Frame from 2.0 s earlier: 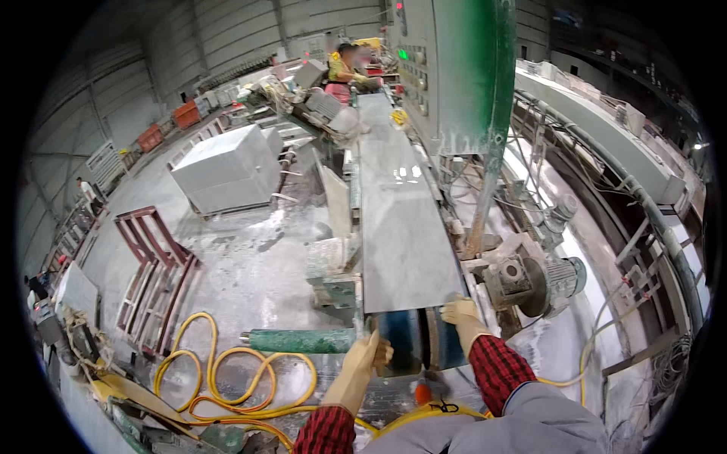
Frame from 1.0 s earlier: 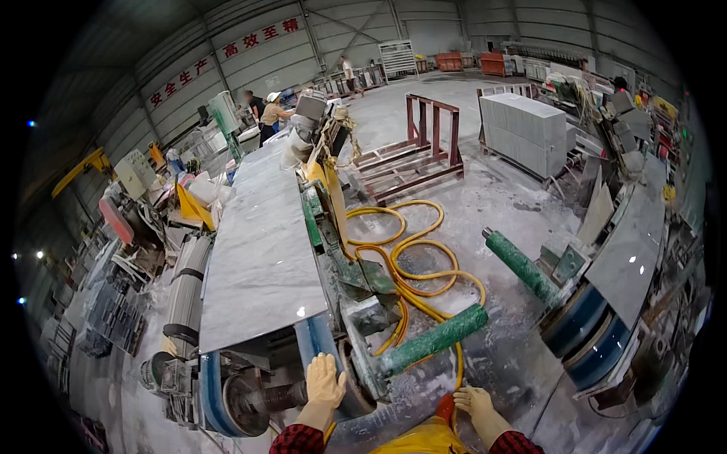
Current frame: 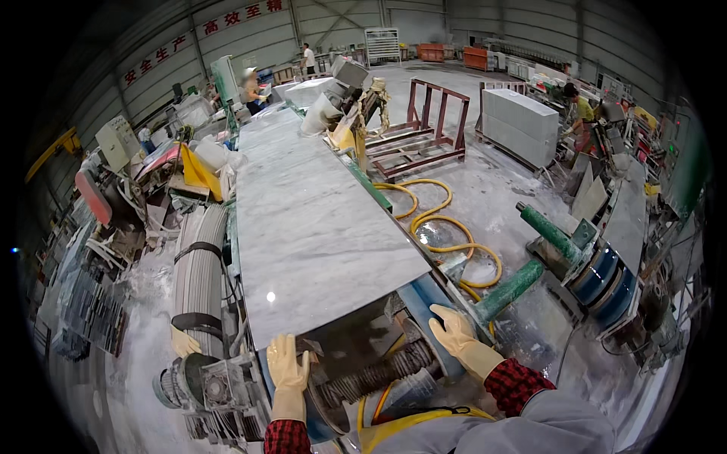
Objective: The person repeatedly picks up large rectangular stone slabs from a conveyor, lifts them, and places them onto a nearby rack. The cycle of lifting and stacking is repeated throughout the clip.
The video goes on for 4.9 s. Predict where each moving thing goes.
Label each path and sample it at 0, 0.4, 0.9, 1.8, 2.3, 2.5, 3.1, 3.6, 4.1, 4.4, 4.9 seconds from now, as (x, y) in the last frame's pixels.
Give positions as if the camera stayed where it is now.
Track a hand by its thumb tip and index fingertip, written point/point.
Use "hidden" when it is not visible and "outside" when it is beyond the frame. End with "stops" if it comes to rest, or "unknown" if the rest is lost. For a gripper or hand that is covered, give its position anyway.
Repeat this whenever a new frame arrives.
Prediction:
left hand: (307, 353)/(291, 335) (294, 339)/(280, 326) (289, 350)/(277, 336) (288, 352)/(277, 339) (289, 352)/(278, 339) (289, 353)/(277, 340) (287, 353)/(276, 341) stops
right hand: (434, 319)/(434, 309) (430, 310)/(431, 292) (413, 290)/(412, 273) (415, 288)/(412, 273) (416, 288)/(413, 273) (417, 288)/(414, 273) (411, 293)/(409, 277) (416, 293)/(410, 279) stops

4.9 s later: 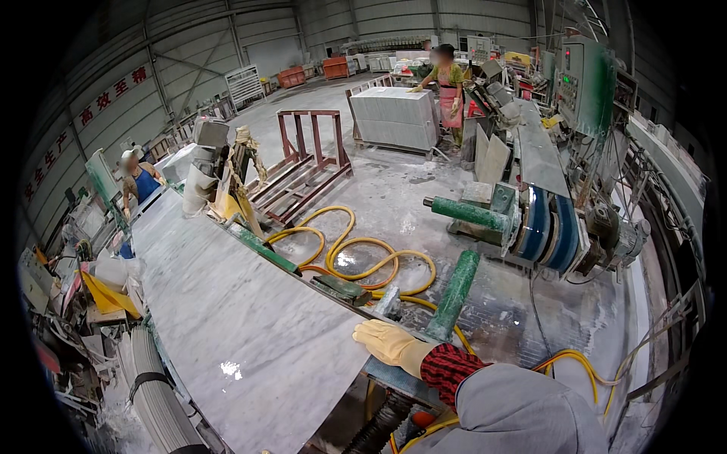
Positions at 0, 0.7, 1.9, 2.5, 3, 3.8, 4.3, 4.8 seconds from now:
left hand: outside/(266, 453) outside outside outside outside outside stops
right hand: (369, 344)/(358, 337) (373, 345)/(361, 338) (377, 347)/(366, 340) (381, 346)/(368, 339) (385, 346)/(373, 340) (388, 347)/(377, 342) stops

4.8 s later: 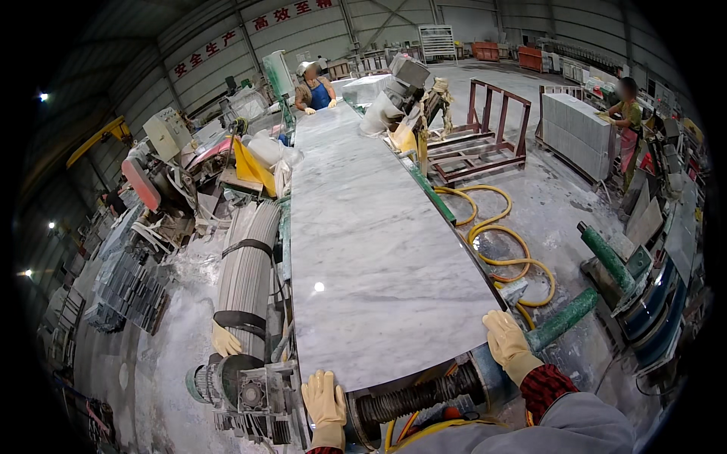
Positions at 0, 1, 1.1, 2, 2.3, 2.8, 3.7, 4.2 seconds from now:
grey-veined white marble slab: (389, 323) (389, 323) (389, 323) (402, 329) (391, 335) (430, 387) (536, 310) (617, 334)
left hand: (340, 388)/(329, 373) (338, 390)/(327, 376) (337, 390)/(327, 377) (334, 396)/(327, 382) (339, 401)/(331, 385) (372, 377)/(368, 352) (462, 326)/(447, 332) (600, 325)/(590, 333)
right hand: (493, 332)/(488, 321) (487, 338)/(485, 324) (487, 338)/(484, 325) (427, 372)/(412, 367) (416, 361)/(414, 369) (439, 435)/(434, 446) (556, 379)/(550, 379) (653, 349)/(649, 352)

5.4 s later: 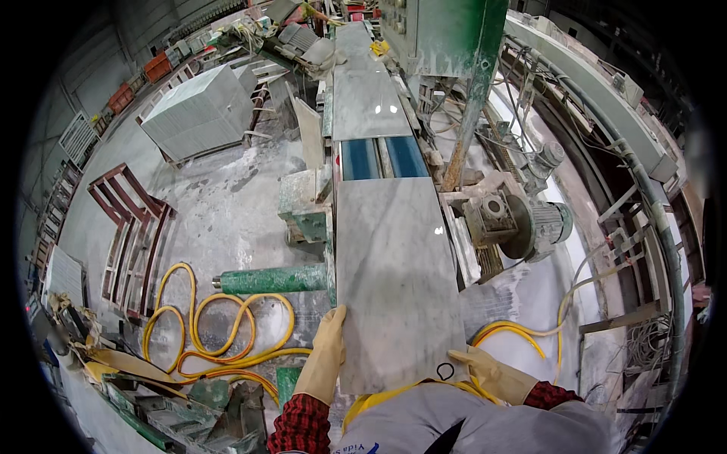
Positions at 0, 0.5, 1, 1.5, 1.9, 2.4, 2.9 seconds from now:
grey-veined white marble slab: (395, 278) (386, 236) (385, 221) (382, 220) (384, 214) (387, 207) (394, 200)
left hand: (340, 306)/(349, 306) (339, 315)/(348, 320) (338, 299)/(345, 303) (336, 299)/(344, 304) (339, 291)/(347, 295) (343, 312)/(339, 296) (344, 310)/(351, 326)
right hand: (450, 355)/(443, 349) (435, 305)/(432, 307) (432, 278)/(432, 285) (435, 277)/(434, 286) (441, 286)/(445, 298) (445, 295)/(451, 284) (442, 285)/(439, 291)

